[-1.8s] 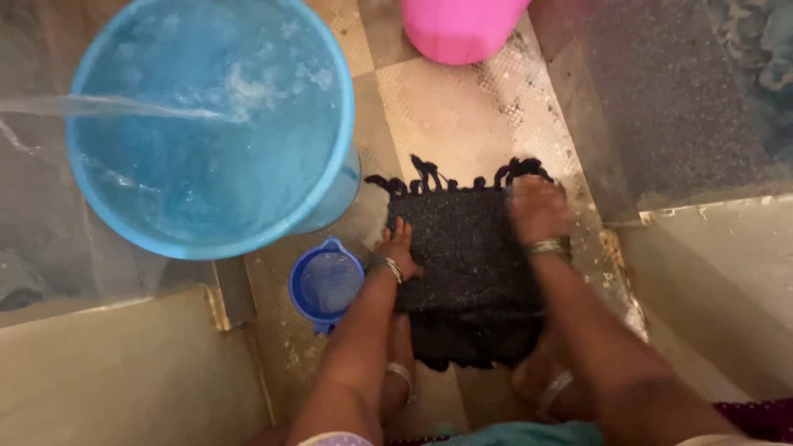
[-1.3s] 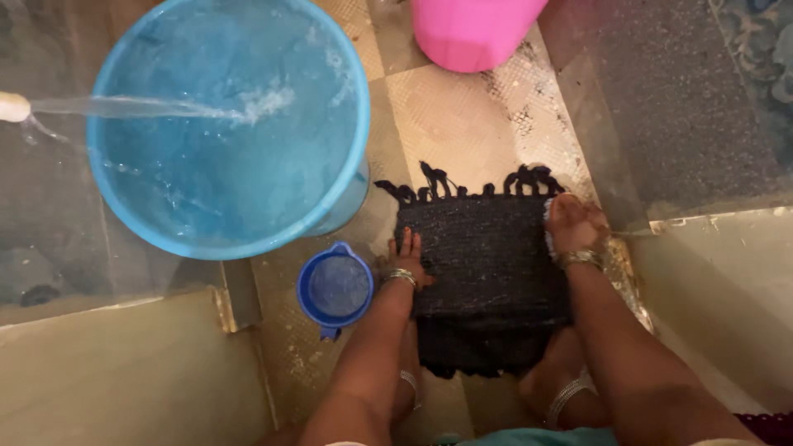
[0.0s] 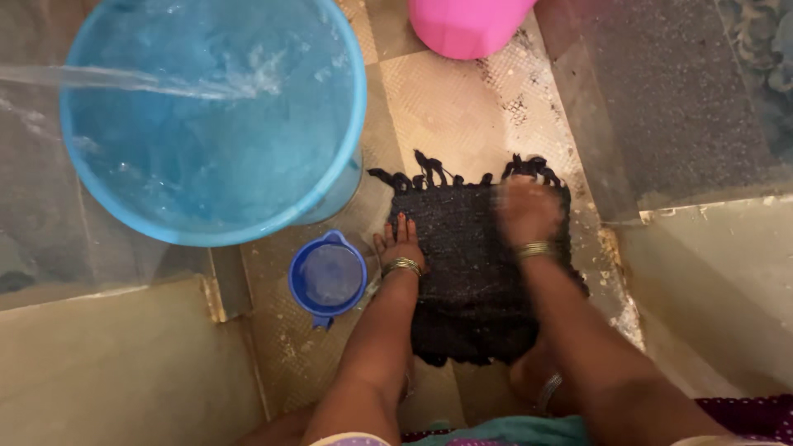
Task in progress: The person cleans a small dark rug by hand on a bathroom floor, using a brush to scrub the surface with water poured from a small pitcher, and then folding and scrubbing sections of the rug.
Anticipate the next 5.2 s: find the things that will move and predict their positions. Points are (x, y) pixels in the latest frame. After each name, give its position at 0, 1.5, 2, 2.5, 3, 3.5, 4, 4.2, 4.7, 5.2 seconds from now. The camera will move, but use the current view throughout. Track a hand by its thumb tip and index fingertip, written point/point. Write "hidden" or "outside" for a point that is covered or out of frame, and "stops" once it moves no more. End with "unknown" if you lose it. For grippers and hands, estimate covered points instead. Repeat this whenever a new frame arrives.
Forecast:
small dark fringed rug: (481, 270) (483, 272) (496, 269) (483, 274) (481, 276) (476, 275) (486, 271) (498, 262) (498, 262) (483, 276)
orange scrub brush with white bristles: (525, 198) (458, 204) (423, 216) (481, 205) (554, 219) (566, 227) (461, 185) (424, 222) (434, 210) (543, 199)
left hand: (428, 271)/(410, 221) (428, 268)/(407, 221) (430, 271)/(412, 220) (429, 273)/(409, 221) (429, 265)/(411, 222) (462, 278)/(445, 240) (476, 323)/(481, 279) (478, 323)/(481, 285) (471, 311)/(469, 264) (441, 262)/(419, 203)
right hand: (506, 199)/(508, 191) (450, 206)/(459, 201) (414, 216)/(417, 204) (469, 206)/(480, 204) (525, 209)/(535, 209) (511, 211)/(512, 201) (437, 188)/(452, 178) (413, 227)/(413, 211) (419, 215)/(420, 198) (509, 195)/(514, 192)

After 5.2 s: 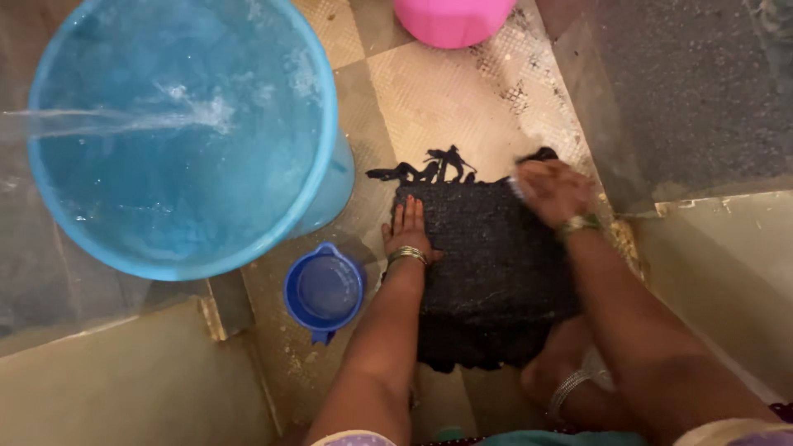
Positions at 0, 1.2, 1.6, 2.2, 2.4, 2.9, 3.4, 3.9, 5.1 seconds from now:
small dark fringed rug: (488, 270) (486, 271) (482, 263) (484, 260) (480, 242) (486, 214) (485, 224) stops
orange scrub brush with white bristles: (545, 186) (576, 214) (498, 216) (552, 199) (557, 166) (447, 192) (436, 209) (458, 196) (437, 239)
left hand: (443, 258)/(416, 199) (433, 270)/(416, 210) (432, 269)/(412, 209) (413, 199)/(402, 198) (408, 176)/(397, 173) (423, 232)/(397, 195) (429, 238)/(400, 198) (425, 243)/(402, 199) (417, 235)/(402, 194)
right hand: (509, 184)/(514, 179) (532, 201)/(538, 193) (480, 222)/(484, 217) (555, 178)/(556, 171) (563, 149)/(582, 128) (437, 193)/(455, 181) (427, 204)/(431, 193) (450, 198)/(458, 192) (443, 235)/(442, 218)

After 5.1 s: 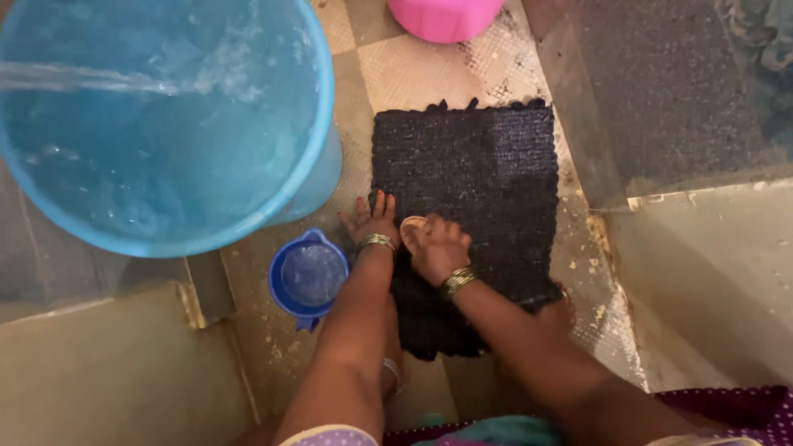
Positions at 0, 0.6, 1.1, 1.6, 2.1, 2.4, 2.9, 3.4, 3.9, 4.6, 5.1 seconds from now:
orange scrub brush with white bristles: (424, 238) (603, 256) (602, 252) (600, 248) (541, 235) (418, 245) (421, 258) (438, 251) (464, 247) (442, 280) (427, 309)
left hand: (404, 234)/(391, 194) (393, 234)/(376, 206) (385, 191)/(370, 187) (407, 242)/(398, 200) (391, 230)/(400, 198) (391, 239)/(394, 204) (397, 240)/(398, 200) (399, 246)/(396, 205) (396, 252)/(404, 210) (392, 257)/(403, 212) (398, 261)/(401, 213)
right hand: (430, 233)/(429, 217) (552, 212)/(572, 206) (551, 171)/(560, 166) (570, 233)/(605, 219) (525, 239)/(538, 223) (423, 245)/(420, 232) (426, 261)/(421, 247) (442, 252)/(442, 233) (456, 249)/(461, 242) (442, 279)/(440, 271) (434, 302)/(416, 289)

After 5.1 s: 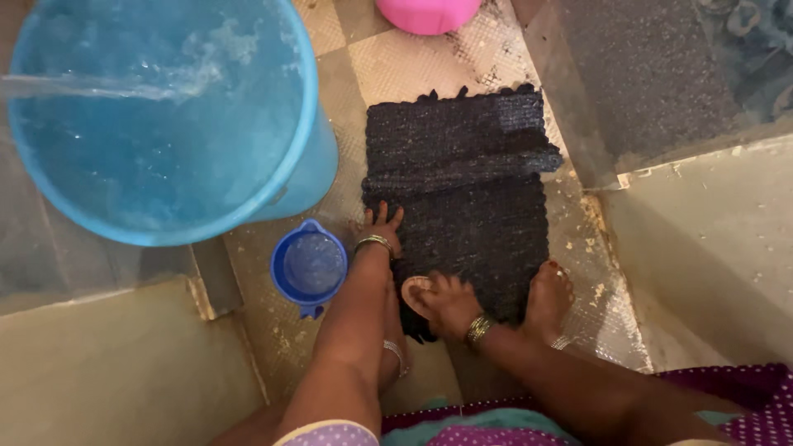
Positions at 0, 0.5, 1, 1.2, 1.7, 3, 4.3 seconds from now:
small dark fringed rug: (461, 211) (456, 211) (466, 257) stops
orange scrub brush with white bristles: (429, 299) (547, 213) (568, 231) (597, 268) (605, 341) (592, 336) (601, 368)
left hand: (400, 253)/(401, 206) (403, 247)/(401, 204) (469, 232)/(457, 201) (503, 220)/(500, 186) (550, 303)/(556, 274) (548, 285)/(543, 270) (545, 313)/(537, 301)
right hand: (434, 291)/(417, 279) (564, 205)/(544, 188) (607, 219)/(544, 190) (651, 258)/(562, 215) (648, 378)/(610, 272) (583, 370)/(618, 298) (611, 359)/(656, 400)

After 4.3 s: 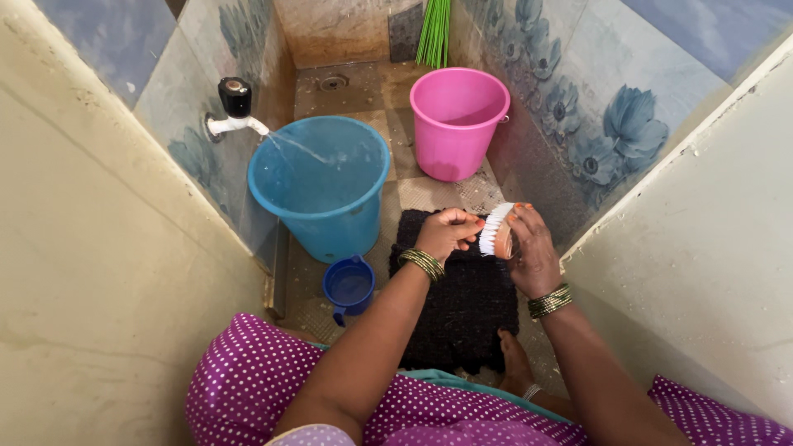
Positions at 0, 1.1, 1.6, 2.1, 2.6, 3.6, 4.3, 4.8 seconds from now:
orange scrub brush with white bristles: (499, 230) (496, 236) (506, 236) (526, 220) (522, 224) (509, 231) (509, 232) (531, 228)
left hand: (481, 222)/(479, 222) (471, 210)/(474, 214) (439, 196)/(442, 199) (451, 205)/(455, 211) (465, 211)/(469, 214) (488, 236)/(489, 228) (477, 226)/(478, 227) (474, 216)/(480, 229)
right hand: (511, 247)/(510, 218) (503, 253)/(503, 226) (504, 254)/(521, 216) (552, 221)/(533, 215) (546, 220)/(530, 220) (521, 228)/(521, 225) (525, 231)/(522, 224) (560, 226)/(528, 210)

